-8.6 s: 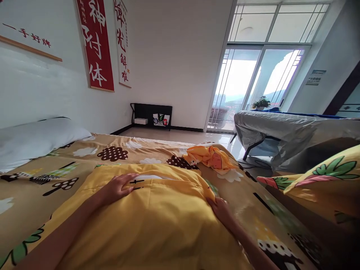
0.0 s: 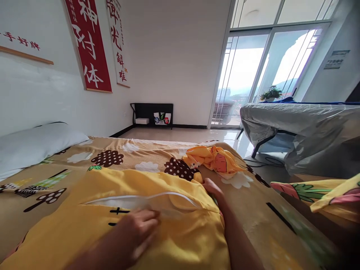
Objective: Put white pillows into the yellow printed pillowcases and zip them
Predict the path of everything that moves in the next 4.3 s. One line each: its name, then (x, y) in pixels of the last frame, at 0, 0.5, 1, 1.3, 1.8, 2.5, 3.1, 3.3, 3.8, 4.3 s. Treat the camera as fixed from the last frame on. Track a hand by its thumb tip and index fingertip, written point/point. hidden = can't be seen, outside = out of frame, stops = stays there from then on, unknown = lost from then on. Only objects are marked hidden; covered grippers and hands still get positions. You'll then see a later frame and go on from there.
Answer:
yellow printed pillowcase with white pillow inside: (135, 221) (133, 228) (136, 228) (130, 233) (108, 246) outside outside outside outside (66, 243)
left hand: (154, 231)/(161, 229) (128, 203)/(128, 190) (126, 205)/(129, 195) (105, 204)/(101, 213) outside (26, 268)/outside (98, 221)/(109, 203) (96, 228)/(108, 218) (22, 194)/(26, 200) outside
right hand: (198, 187)/(202, 187) (197, 177)/(199, 182) (189, 169)/(190, 175) (197, 167)/(196, 167) (208, 161)/(209, 157) (219, 144)/(227, 146) (214, 173)/(216, 166) (226, 158)/(224, 152) (221, 139)/(213, 136) (196, 144)/(190, 143)

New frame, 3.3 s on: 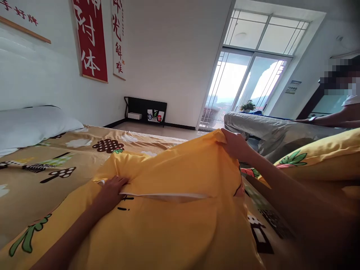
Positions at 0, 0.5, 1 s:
yellow printed pillowcase with white pillow inside: (149, 210) (153, 198) (120, 185)
left hand: (122, 190)/(128, 185) (81, 155)/(82, 160) (65, 135)/(60, 141)
right hand: (217, 142)/(216, 139) (216, 130)/(211, 129) (197, 134)/(193, 134)

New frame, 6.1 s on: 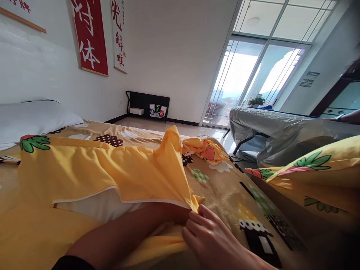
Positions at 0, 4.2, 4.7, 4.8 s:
yellow printed pillowcase with white pillow inside: (98, 202) (98, 202) (120, 201) (122, 203)
right hand: (185, 235)/(190, 243) (182, 189)/(180, 193) (206, 188)/(209, 191) (208, 199)/(215, 201)

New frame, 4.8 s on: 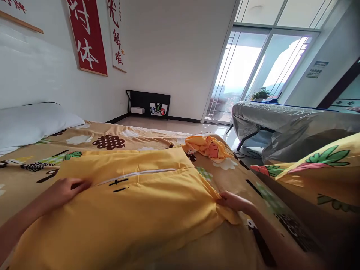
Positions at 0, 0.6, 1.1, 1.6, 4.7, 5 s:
yellow printed pillowcase with white pillow inside: (127, 204) (129, 202) (131, 201) (131, 202) (153, 199) (152, 197)
right hand: (215, 199)/(222, 201) (182, 175)/(181, 171) (181, 170)/(179, 172) (165, 181)/(158, 176) (187, 172)/(189, 172) (188, 172)/(187, 174)

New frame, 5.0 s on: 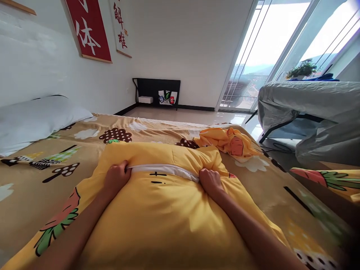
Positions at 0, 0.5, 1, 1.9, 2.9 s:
left hand: (128, 167)/(127, 167) (128, 167)/(128, 168) (127, 168)/(128, 170) (104, 175)/(108, 174) (102, 175)/(106, 176)
right hand: (204, 174)/(202, 176) (203, 177)/(203, 177) (193, 172)/(196, 176) (120, 181)/(117, 181) (111, 176)/(111, 178)

